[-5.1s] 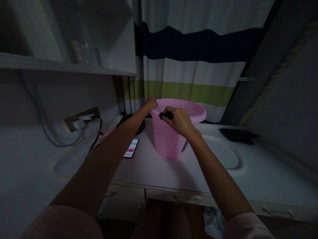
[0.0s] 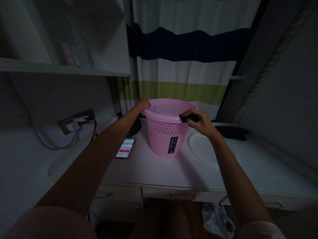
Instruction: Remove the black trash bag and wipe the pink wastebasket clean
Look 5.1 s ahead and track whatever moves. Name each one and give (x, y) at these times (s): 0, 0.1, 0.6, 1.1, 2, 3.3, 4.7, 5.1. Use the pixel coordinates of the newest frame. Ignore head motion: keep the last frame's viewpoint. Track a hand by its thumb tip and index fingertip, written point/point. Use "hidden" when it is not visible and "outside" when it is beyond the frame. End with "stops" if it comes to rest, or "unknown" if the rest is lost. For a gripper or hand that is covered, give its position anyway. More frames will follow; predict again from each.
pink plastic wastebasket: (168, 127) (168, 128) (167, 129) (166, 129) (164, 129) hidden (173, 132) (174, 133)
small black sponge: (189, 118) (189, 118) (161, 116) (196, 115) (196, 133) (178, 150) (169, 154) (183, 153)
right hand: (186, 120)/(183, 118) (186, 120)/(183, 118) (160, 118)/(156, 115) (195, 118)/(192, 116) (194, 134)/(189, 133) (177, 151)/(175, 146) (168, 159)/(167, 153) (183, 159)/(178, 153)

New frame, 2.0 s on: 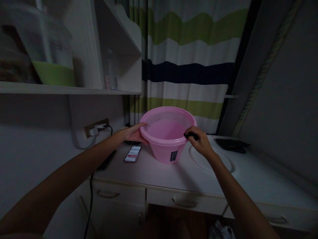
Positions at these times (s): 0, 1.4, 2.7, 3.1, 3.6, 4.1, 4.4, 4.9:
pink plastic wastebasket: (168, 134) hidden (175, 139) stops
small black sponge: (191, 135) (179, 156) (172, 160) (184, 159) (179, 159) (173, 161) (176, 160) (173, 161)
right hand: (190, 137)/(186, 135) (179, 157)/(177, 153) (171, 163)/(170, 158) (184, 165)/(180, 159) (178, 163)/(176, 159) (173, 166)/(171, 160) (177, 165)/(175, 160) (175, 165)/(172, 160)

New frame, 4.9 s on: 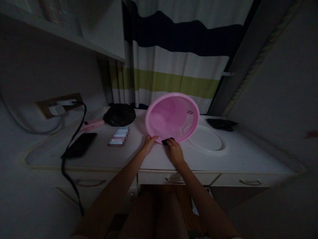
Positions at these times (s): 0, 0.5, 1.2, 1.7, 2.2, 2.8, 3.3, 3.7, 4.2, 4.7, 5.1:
small black sponge: (167, 141) (166, 142) (168, 141) (164, 141) (176, 140) (161, 140) (180, 138) (169, 140) (167, 141) (172, 140) (164, 141)
left hand: (159, 137)/(159, 133) (160, 137)/(160, 134) (159, 137)/(160, 134) (159, 137)/(160, 134) (159, 137)/(159, 133) (160, 135)/(160, 134) (159, 136)/(159, 133) (160, 135)/(158, 131) (155, 133)/(153, 131) stops
right hand: (168, 145)/(165, 141) (168, 145)/(165, 141) (169, 144)/(166, 140) (165, 145)/(162, 140) (177, 144)/(172, 140) (160, 143)/(158, 139) (181, 145)/(175, 139) (171, 145)/(165, 140) (169, 146)/(163, 140) (173, 145)/(168, 140) (165, 145)/(162, 140)

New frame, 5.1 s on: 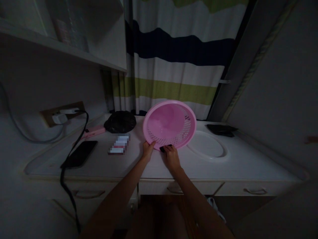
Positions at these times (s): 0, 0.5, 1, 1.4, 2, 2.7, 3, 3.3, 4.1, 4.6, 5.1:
small black sponge: (164, 149) (172, 147) (167, 148) (173, 147) (172, 147) (167, 149) (173, 147) (167, 148) (165, 148) (163, 148) (176, 146)
right hand: (166, 152)/(163, 147) (174, 152)/(170, 147) (169, 152)/(164, 147) (174, 151)/(171, 147) (173, 152)/(169, 146) (170, 152)/(166, 148) (174, 149)/(173, 147) (168, 153)/(167, 147) (167, 151)/(164, 147) (164, 151)/(162, 147) (177, 150)/(174, 147)

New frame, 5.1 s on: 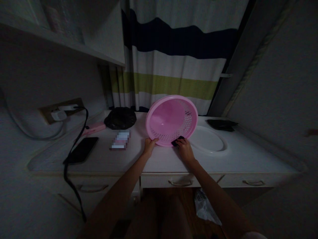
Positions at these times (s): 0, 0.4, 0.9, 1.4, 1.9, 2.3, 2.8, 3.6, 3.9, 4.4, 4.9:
small black sponge: (176, 141) (166, 143) (180, 140) (167, 144) (177, 142) (168, 144) (165, 144) (175, 144) (168, 145) (177, 143) (163, 144)
right hand: (178, 145)/(175, 142) (167, 147)/(164, 144) (183, 143)/(179, 142) (168, 147)/(165, 145) (179, 144)/(175, 144) (171, 147)/(167, 144) (167, 147)/(164, 145) (177, 148)/(173, 145) (170, 148)/(166, 145) (178, 147)/(176, 145) (165, 147)/(164, 146)

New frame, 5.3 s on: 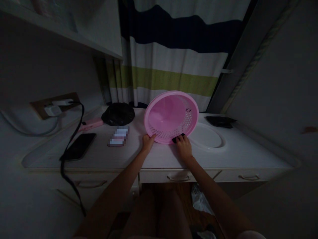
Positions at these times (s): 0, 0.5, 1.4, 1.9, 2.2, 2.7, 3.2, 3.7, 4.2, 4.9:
small black sponge: (177, 139) (164, 140) (165, 141) (171, 141) (160, 141) (178, 139) (165, 141) (173, 141) (162, 141) (167, 141)
right hand: (178, 142)/(176, 140) (164, 144)/(163, 142) (167, 145)/(165, 141) (173, 144)/(169, 142) (162, 144)/(158, 140) (180, 143)/(177, 141) (168, 145)/(164, 142) (173, 143)/(171, 142) (164, 144)/(163, 142) (169, 144)/(166, 142)

